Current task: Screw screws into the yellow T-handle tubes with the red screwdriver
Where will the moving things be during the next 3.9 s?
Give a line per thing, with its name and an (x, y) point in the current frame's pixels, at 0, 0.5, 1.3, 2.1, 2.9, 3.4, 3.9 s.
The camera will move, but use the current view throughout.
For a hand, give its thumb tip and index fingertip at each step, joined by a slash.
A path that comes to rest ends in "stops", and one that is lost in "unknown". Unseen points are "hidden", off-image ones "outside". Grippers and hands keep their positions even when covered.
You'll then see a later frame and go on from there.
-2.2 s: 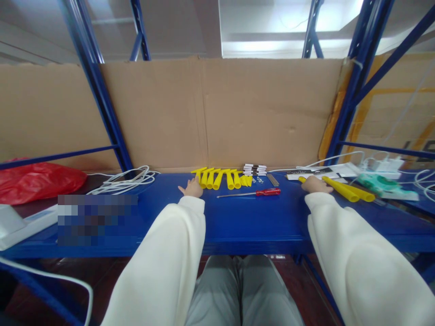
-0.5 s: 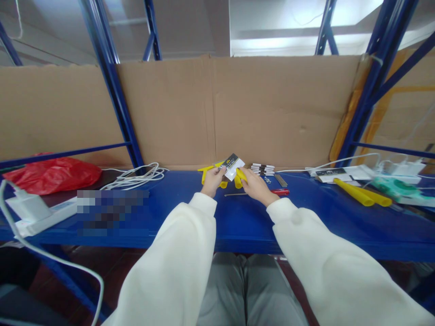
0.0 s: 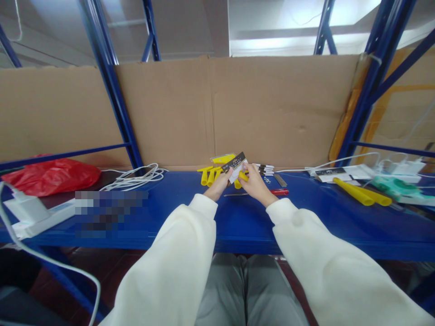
yellow T-handle tube: (235, 169) (231, 175) (220, 172) (221, 173) (222, 172) (215, 175) (214, 173)
black and white packaging card: (235, 167) (231, 168) (230, 171) (231, 173) (231, 171) (228, 171) (234, 173)
left hand: (233, 165)/(237, 169) (224, 161)/(228, 166) (208, 161)/(218, 159) (214, 162)/(220, 165) (226, 169)/(224, 167) (230, 165)/(226, 167) (222, 166)/(215, 164)
right hand: (238, 177)/(237, 161) (242, 169)/(243, 169) (241, 170)/(243, 173) (242, 172)/(244, 173) (240, 167)/(245, 170) (237, 167)/(242, 172) (242, 169)/(246, 167)

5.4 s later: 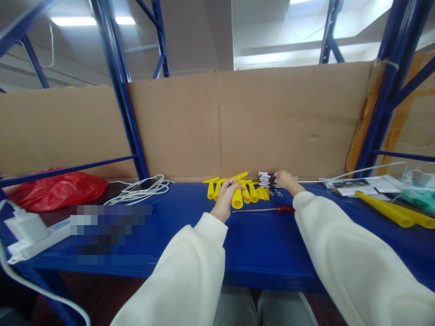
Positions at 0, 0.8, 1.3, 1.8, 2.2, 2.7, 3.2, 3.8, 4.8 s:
yellow T-handle tube: (236, 192) (231, 195) (229, 197) (230, 210) stops
red-handled screwdriver: (276, 209) (276, 209) (276, 209) (276, 209) (277, 208) (277, 208) (277, 208) (282, 198) (282, 194)
left hand: (243, 185)/(237, 180) (237, 181)/(233, 173) (235, 177)/(232, 178) (237, 187)/(236, 185) (241, 196)/(241, 193) (240, 194)/(238, 192) (240, 193)/(237, 190) (236, 193)/(235, 190) (236, 196)/(237, 198)
right hand: (277, 177)/(272, 174) (290, 185)/(284, 182) (288, 186)/(281, 186) (282, 190)/(279, 192) (276, 210)/(279, 208) (276, 213)/(276, 208) (275, 211)/(276, 208) (281, 202)/(283, 199) (281, 197)/(282, 194)

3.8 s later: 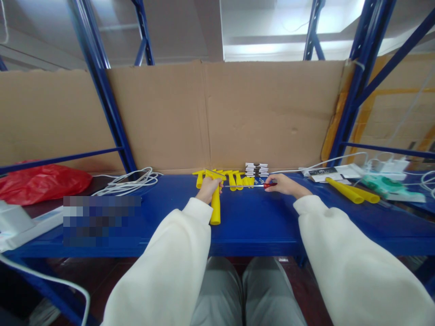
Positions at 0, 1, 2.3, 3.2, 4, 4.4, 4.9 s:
left hand: (223, 182)/(222, 180) (223, 185)/(223, 187) (224, 186)/(224, 187) (225, 192)/(225, 188) (224, 197)/(225, 197) stops

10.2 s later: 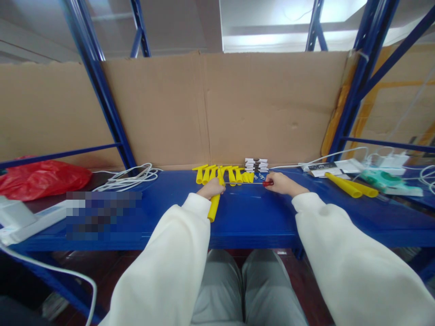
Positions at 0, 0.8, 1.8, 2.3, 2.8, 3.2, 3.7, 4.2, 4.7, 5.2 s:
right hand: (266, 186)/(267, 187) (263, 188)/(264, 187) (267, 184)/(266, 185) (269, 186)/(267, 185) (265, 188)/(262, 188) (257, 186)/(255, 185) (228, 180)/(227, 180) (233, 179)/(230, 181) (235, 178)/(232, 181) (264, 173)/(261, 176)

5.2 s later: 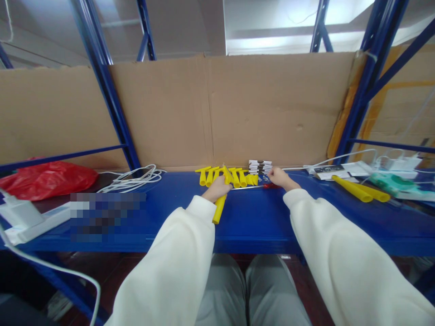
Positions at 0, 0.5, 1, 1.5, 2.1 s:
yellow T-handle tube: (222, 199) (222, 200) (222, 199) (230, 196) (254, 190)
left hand: (231, 188)/(236, 184) (232, 189)/(236, 185) (231, 188)/(235, 185) (242, 176)/(242, 178) (258, 175)/(262, 174)

